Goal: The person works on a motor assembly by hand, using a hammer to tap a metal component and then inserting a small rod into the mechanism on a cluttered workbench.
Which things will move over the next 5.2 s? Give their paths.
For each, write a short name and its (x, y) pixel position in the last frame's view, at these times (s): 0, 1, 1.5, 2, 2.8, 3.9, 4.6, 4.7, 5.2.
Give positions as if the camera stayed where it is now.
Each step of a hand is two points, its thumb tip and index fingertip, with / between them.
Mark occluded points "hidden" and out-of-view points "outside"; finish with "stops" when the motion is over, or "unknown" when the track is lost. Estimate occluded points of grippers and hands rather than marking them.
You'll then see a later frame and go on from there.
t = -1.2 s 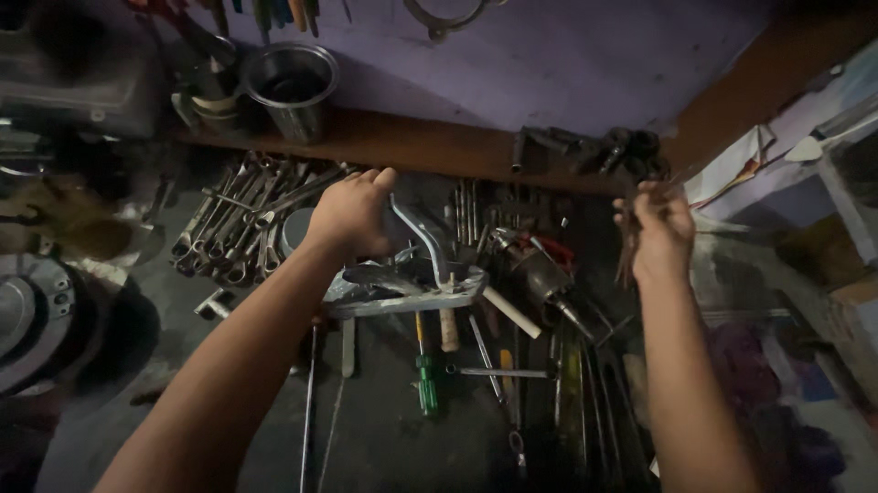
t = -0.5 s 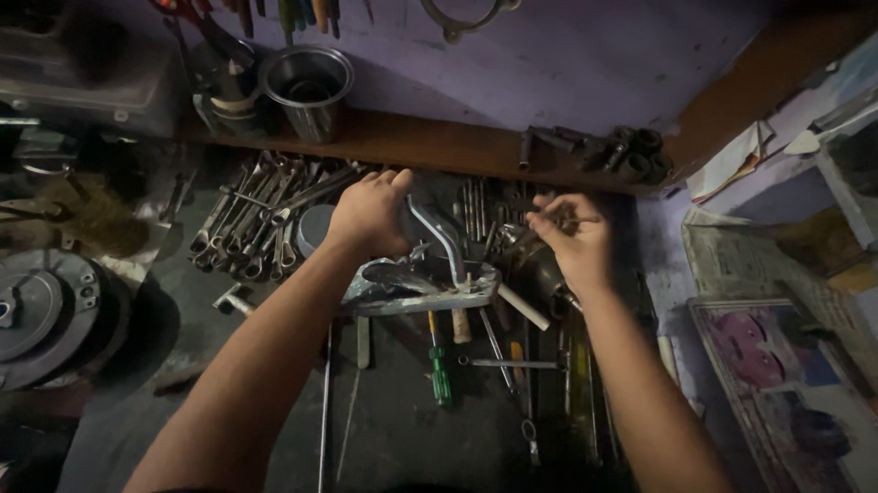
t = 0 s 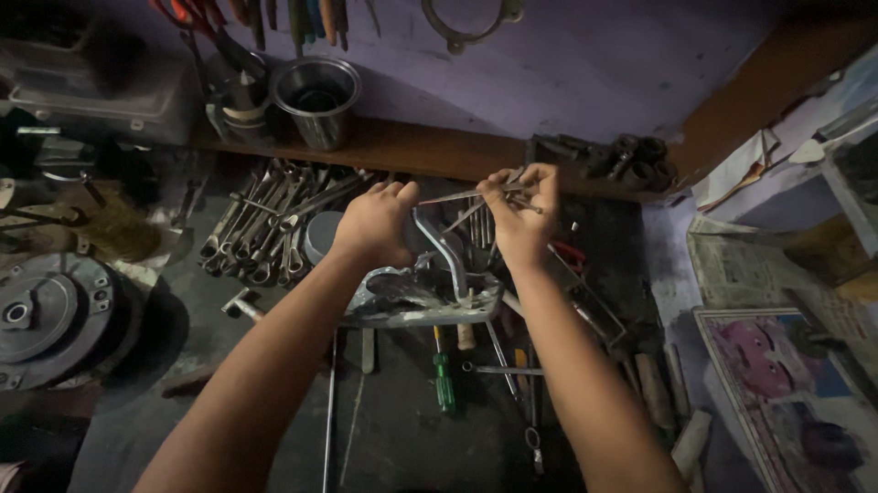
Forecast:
rusty long-nose pliers: (491, 196) (489, 202) (482, 204) (457, 198) (445, 194) (369, 192) (359, 188) (357, 187) (351, 184)
metal motor casing with kick-start lever: (409, 289) (409, 288) (411, 290) (411, 287) (411, 284) (394, 281) (374, 286) (366, 289) (386, 275)
left hand: (404, 252)/(408, 202) (408, 253)/(409, 200) (406, 252)/(410, 196) (405, 250)/(410, 197) (409, 249)/(415, 194) (375, 186)/(389, 195) (335, 185)/(358, 192) (333, 181)/(360, 188) (329, 180)/(360, 184)
right hand: (485, 185)/(517, 182) (492, 198)/(521, 203) (477, 197)/(507, 205) (440, 188)/(464, 192) (414, 192)/(429, 170) (348, 185)/(365, 204) (331, 210)/(333, 201) (322, 208)/(326, 199) (324, 188)/(344, 182)

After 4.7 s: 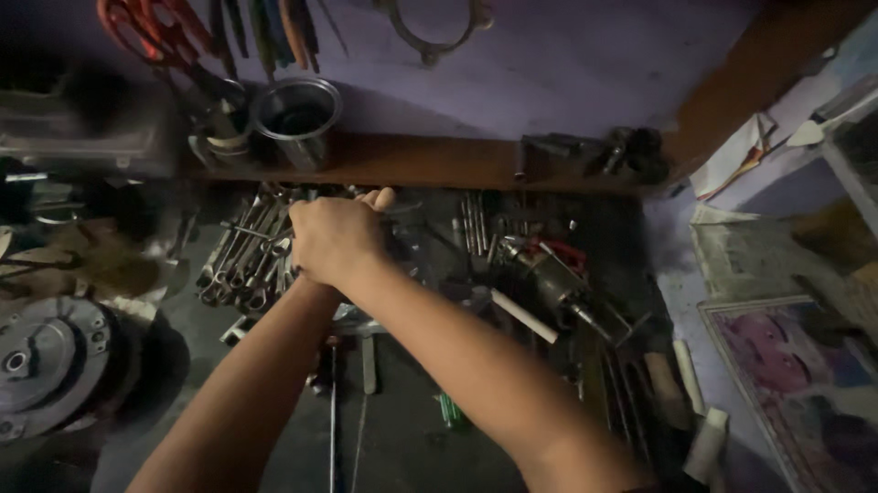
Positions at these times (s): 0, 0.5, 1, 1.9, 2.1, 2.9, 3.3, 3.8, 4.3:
rusty long-nose pliers: (335, 215) (329, 212) (377, 202) (437, 191) (426, 202) (527, 354) (534, 374) hidden hidden
metal motor casing with kick-start lever: (359, 312) (380, 296) (402, 296) (408, 301) stops
left hand: (319, 207)/(346, 211) (314, 206)/(346, 207) (398, 264)/(398, 216) stops
right hand: (306, 237)/(310, 226) (304, 218)/(324, 209) (371, 136)/(384, 162) (439, 192)/(439, 177) (438, 188)/(436, 185) (509, 330)/(510, 312) (518, 333)/(522, 328) (485, 337)/(481, 328) (489, 340)/(490, 336)

